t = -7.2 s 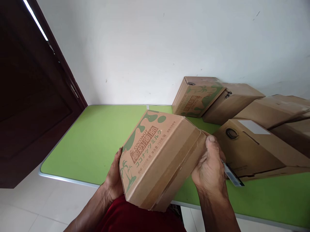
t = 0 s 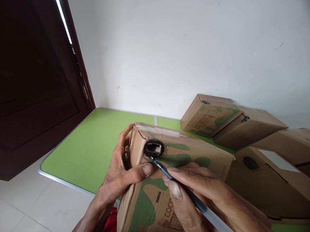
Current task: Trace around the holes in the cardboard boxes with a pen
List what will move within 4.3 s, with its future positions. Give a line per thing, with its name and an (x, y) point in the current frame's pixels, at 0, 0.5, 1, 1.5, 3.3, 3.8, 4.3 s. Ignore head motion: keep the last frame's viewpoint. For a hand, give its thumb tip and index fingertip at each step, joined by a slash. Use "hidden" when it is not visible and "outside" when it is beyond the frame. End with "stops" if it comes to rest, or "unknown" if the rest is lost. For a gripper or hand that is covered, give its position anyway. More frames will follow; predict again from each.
coconut-print cardboard box with handwritten number: (172, 177) (143, 176) (117, 161) (120, 162) hidden (120, 162) (108, 152)
black and gray pen: (191, 195) (309, 182) (185, 169) (185, 165) stops
smartphone: hidden (191, 198) (191, 198) (183, 180) hidden hidden (174, 173)
left hand: (152, 165)/(133, 125) (128, 149)/(120, 129) (108, 143)/(105, 137) (116, 146)/(108, 126) unknown
right hand: (174, 177)/(168, 170) (244, 148)/(245, 139) (176, 163)/(177, 160) (163, 181)/(175, 178) (161, 161)/(116, 167) (190, 177)/(139, 177) (162, 159)/(167, 170)

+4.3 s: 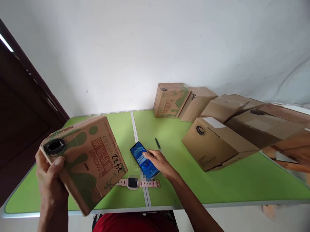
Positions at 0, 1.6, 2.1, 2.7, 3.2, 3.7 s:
coconut-print cardboard box with handwritten number: (86, 162) (98, 121) (80, 116) (75, 112) stops
smartphone: (145, 160) hidden (136, 151) (142, 156) (145, 153) (145, 153)
left hand: (66, 155)/(54, 149) (95, 121)/(68, 112) (85, 118)/(60, 113) (86, 113)/(57, 111) (144, 101)/(125, 87) (162, 84)/(163, 90)

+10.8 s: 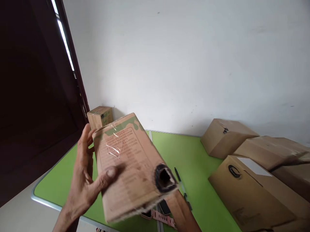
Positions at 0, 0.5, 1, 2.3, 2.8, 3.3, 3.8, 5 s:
coconut-print cardboard box: (133, 168) (136, 188) (128, 178) (125, 183) (126, 180) (123, 179) (122, 182) (121, 179)
black and gray pen: (183, 188) (183, 188) (183, 188) (183, 188) (183, 187) (212, 164) (149, 172) (151, 157)
left hand: (114, 163)/(88, 126) (123, 194)/(105, 158) (117, 180)/(103, 167) (126, 177)/(125, 148) (126, 172)/(123, 145) (123, 171)/(120, 145) (124, 176)/(119, 146) (120, 176)/(115, 147)

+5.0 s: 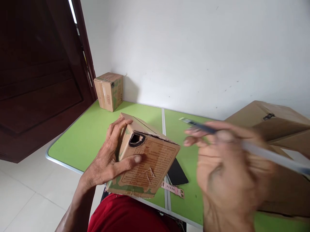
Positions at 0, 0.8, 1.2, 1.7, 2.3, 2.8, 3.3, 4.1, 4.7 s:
coconut-print cardboard box: (143, 158) (142, 156) (146, 159) (145, 157) (128, 161) (124, 157) (140, 156) (145, 155) (131, 117)
black and gray pen: (245, 145) (199, 165) (202, 164) (202, 164) (202, 164) (202, 164) (202, 164) (202, 164) hidden
smartphone: (177, 173) (177, 173) (175, 162) (180, 169) hidden (160, 191) (192, 165) (184, 167) (182, 158)
left hand: (142, 155)/(133, 121) (139, 147)/(128, 119) (142, 150)/(134, 120) (141, 152)/(132, 120) (141, 155)/(135, 121) (136, 153)/(130, 121) (138, 152)/(128, 120) (141, 146)/(132, 117) (112, 96)/(122, 100)
right hand: (214, 130)/(213, 127) (203, 164)/(189, 154) (164, 168)/(172, 160) (170, 168)/(169, 162) (193, 155)/(137, 169) (177, 154)/(133, 171) (191, 156)/(185, 157) (185, 163)/(184, 163) (130, 137)/(143, 124)

